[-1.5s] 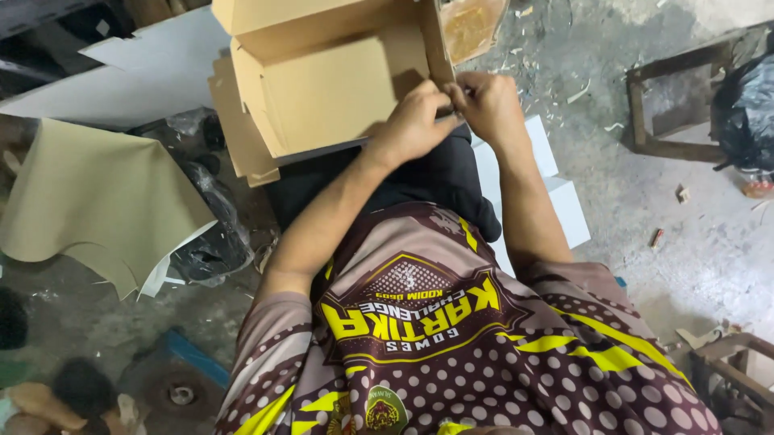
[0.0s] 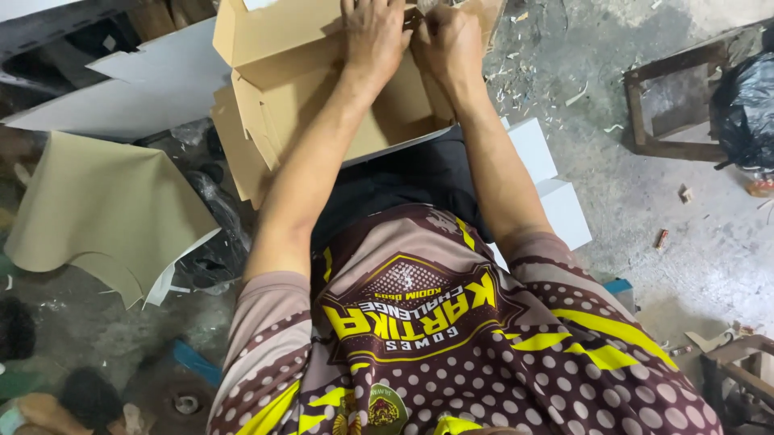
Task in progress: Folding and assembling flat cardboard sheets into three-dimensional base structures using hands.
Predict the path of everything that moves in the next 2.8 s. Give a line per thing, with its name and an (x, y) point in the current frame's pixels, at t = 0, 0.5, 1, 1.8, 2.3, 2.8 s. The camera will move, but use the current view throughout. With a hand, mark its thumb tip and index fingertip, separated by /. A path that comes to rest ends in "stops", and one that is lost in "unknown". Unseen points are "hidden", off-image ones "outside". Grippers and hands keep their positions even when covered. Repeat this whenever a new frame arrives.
white and brown cardboard box: (339, 87) (340, 91) (314, 103) (305, 110) (324, 120) (330, 91)
right hand: (422, 24)/(427, 32) (419, 24)/(424, 29) (366, 51)/(368, 35) (331, 171)/(323, 162) (376, 110)/(377, 114) (435, 142)/(398, 103)

